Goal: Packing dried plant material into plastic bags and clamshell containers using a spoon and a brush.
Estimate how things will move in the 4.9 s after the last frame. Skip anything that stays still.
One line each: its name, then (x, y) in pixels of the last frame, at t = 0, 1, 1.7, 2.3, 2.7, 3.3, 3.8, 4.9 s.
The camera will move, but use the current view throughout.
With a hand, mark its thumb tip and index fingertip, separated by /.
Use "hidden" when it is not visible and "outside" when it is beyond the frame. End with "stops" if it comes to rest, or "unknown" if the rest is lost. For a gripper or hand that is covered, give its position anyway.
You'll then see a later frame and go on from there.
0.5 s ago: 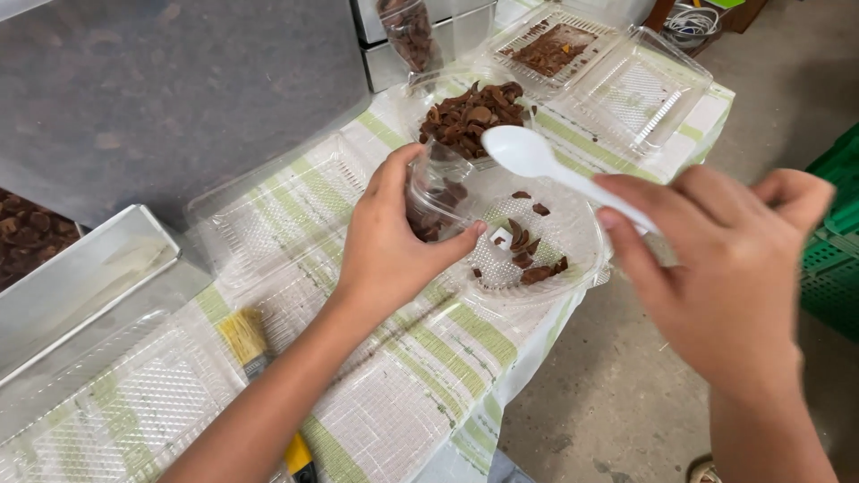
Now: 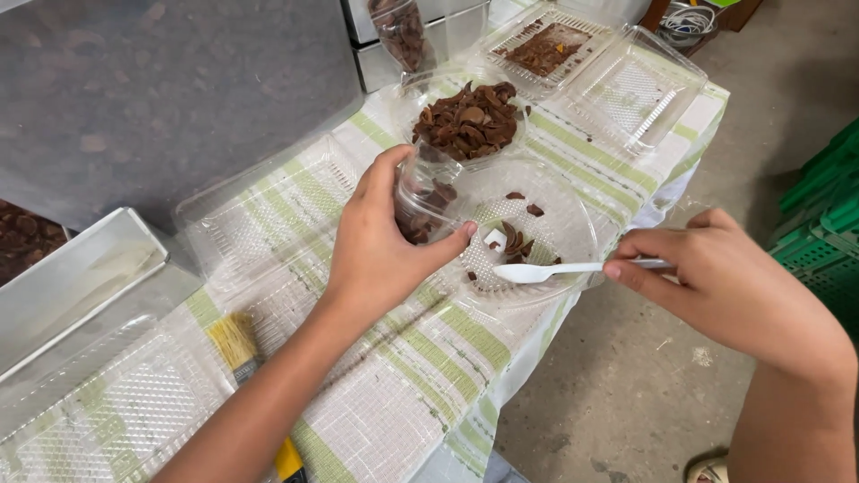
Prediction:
small clear plastic jar: (428, 199) (429, 196) (433, 199) (447, 215) (393, 186) (406, 192) (411, 194) (434, 215)
white plastic spoon: (570, 268) (540, 228) (521, 198) (542, 215) (537, 233) (516, 267) (522, 253) (543, 286)
left hand: (472, 227)/(416, 152) (474, 228)/(413, 147) (472, 240)/(416, 148) (478, 259)/(449, 156) (447, 205)/(400, 142) (455, 213)/(407, 150) (458, 216)/(410, 150) (477, 241)/(436, 164)
right hand: (609, 272)/(619, 284) (566, 247)/(585, 256) (580, 229)/(578, 213) (645, 236)/(590, 209) (574, 259)/(562, 243) (528, 282)/(518, 269) (529, 260)/(518, 250) (568, 288)/(558, 289)

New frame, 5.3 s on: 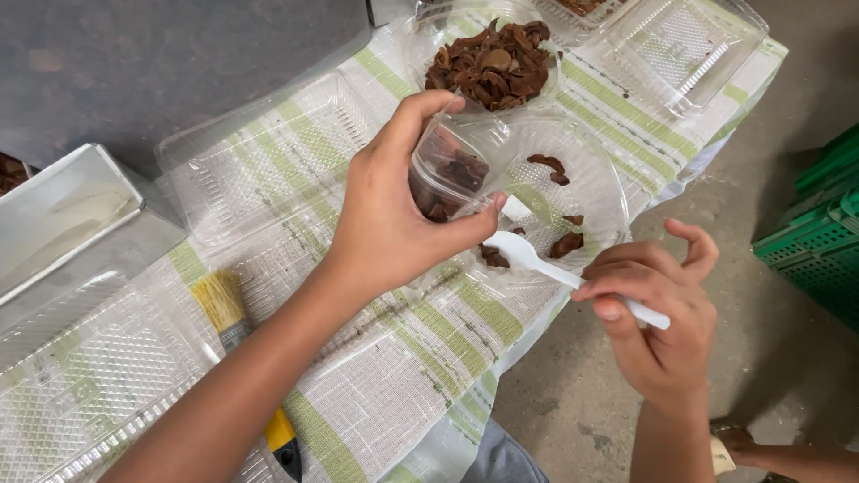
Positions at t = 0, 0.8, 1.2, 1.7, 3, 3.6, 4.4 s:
white plastic spoon: (566, 278) (537, 298) (552, 299) (580, 201) (541, 286) (544, 279) (534, 267)
right hand: (597, 299)/(580, 300) (541, 350)/(544, 318) (572, 361)/(572, 332) (614, 285)/(598, 236) (572, 341)/(547, 309) (572, 320)/(562, 291) (548, 302)/(540, 276)

